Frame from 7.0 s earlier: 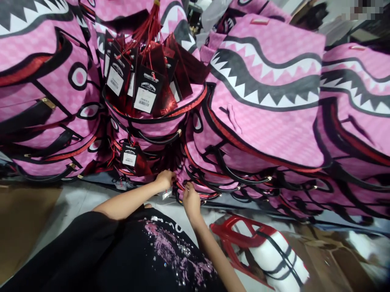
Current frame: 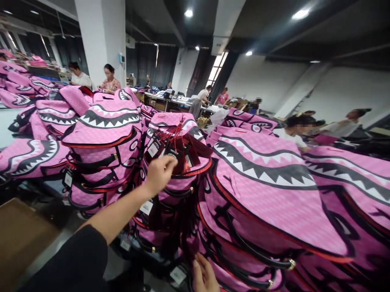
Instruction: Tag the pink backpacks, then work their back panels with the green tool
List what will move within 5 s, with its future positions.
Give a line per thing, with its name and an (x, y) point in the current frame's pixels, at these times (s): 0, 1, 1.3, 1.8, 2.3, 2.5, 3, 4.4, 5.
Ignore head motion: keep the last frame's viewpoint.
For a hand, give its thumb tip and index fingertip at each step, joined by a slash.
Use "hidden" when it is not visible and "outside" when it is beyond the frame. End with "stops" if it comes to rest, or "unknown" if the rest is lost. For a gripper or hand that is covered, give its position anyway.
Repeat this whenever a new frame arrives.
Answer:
black and red hang tag: hidden (165, 160) (175, 147) (244, 188) hidden hidden hidden (187, 257) (183, 248)
left hand: (176, 163)/(178, 166) (175, 132)/(175, 134) (177, 128)/(176, 131) (217, 186)/(219, 190) (198, 219)/(196, 224) (193, 226)/(196, 231) (196, 231)/(197, 233) (201, 255)/(206, 241) (194, 238)/(199, 242)
right hand: (196, 260)/(197, 255) (173, 115)/(174, 125) (202, 115)/(196, 119) (220, 254)/(214, 252) (204, 250)/(202, 234) (204, 239)/(204, 233) (212, 244)/(209, 240) (212, 263)/(207, 260) (207, 251)/(207, 251)

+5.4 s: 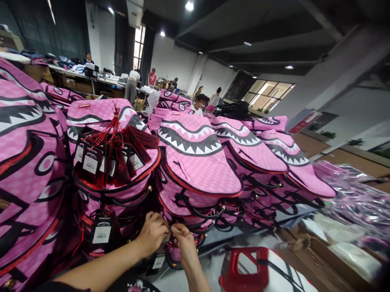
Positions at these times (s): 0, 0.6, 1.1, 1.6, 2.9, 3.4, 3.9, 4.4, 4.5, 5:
black and red hang tag: (158, 260) (159, 242) (158, 253) (155, 250) (158, 250) (161, 247) stops
left hand: (167, 233)/(170, 235) (167, 225)/(170, 228) (168, 228)/(170, 232) (167, 230)/(167, 232) (164, 231)/(166, 233) (166, 230)/(167, 235) stops

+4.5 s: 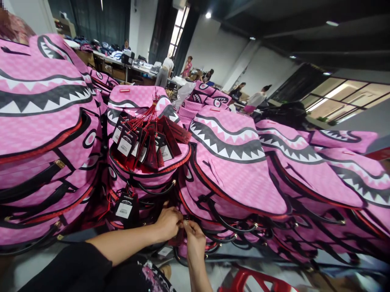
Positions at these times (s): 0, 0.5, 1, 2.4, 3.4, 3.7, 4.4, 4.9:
black and red hang tag: (175, 238) (175, 237) (175, 236) (168, 247) stops
black and red hang tag: hidden hidden hidden hidden (129, 148) (131, 149) (146, 199) (156, 236)
left hand: (183, 224)/(182, 225) (183, 223)/(182, 224) (181, 222)/(182, 222) (150, 106)/(150, 104) (145, 111)/(146, 113) (144, 104)/(144, 110) unknown
right hand: (185, 221)/(184, 223) (185, 220)/(184, 222) (185, 220)/(184, 222) (156, 110)/(159, 108) (154, 103)/(156, 108) (157, 102)/(157, 109) (203, 212)/(201, 206) (200, 209)/(202, 201)

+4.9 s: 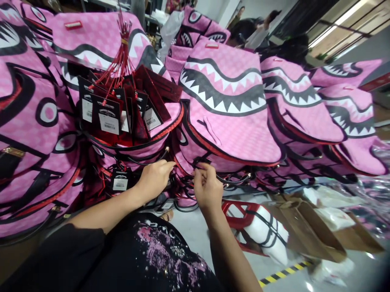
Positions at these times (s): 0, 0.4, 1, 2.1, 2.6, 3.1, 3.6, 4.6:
black and red hang tag: (156, 203) hidden hidden hidden hidden hidden (177, 186) (180, 188)
left hand: (171, 169)/(176, 165) (179, 164)/(183, 166) (189, 176)/(190, 166) (193, 177)/(196, 178) (190, 172)/(192, 174) (187, 172)/(188, 176) (182, 169)/(184, 172) (185, 171)/(187, 175)
right hand: (196, 171)/(198, 163) (201, 169)/(200, 167) (208, 180)/(205, 181) (202, 176)/(202, 178) (198, 168)/(196, 171) (193, 170)/(192, 172) stops

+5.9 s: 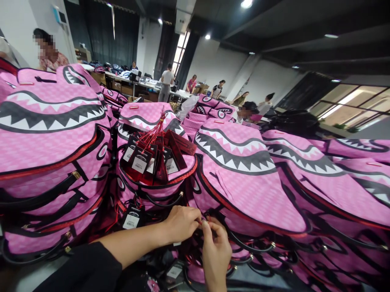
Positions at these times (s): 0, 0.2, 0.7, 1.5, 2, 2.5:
left hand: (197, 223)/(201, 225) (199, 224)/(202, 226) (197, 224)/(202, 225) (198, 224)/(202, 225) (201, 203)/(203, 201) (168, 128)/(165, 127)
right hand: (205, 223)/(206, 225) (206, 223)/(206, 225) (205, 223)/(205, 226) (206, 225)/(206, 228) (210, 225)/(207, 224) (216, 237)/(210, 233)

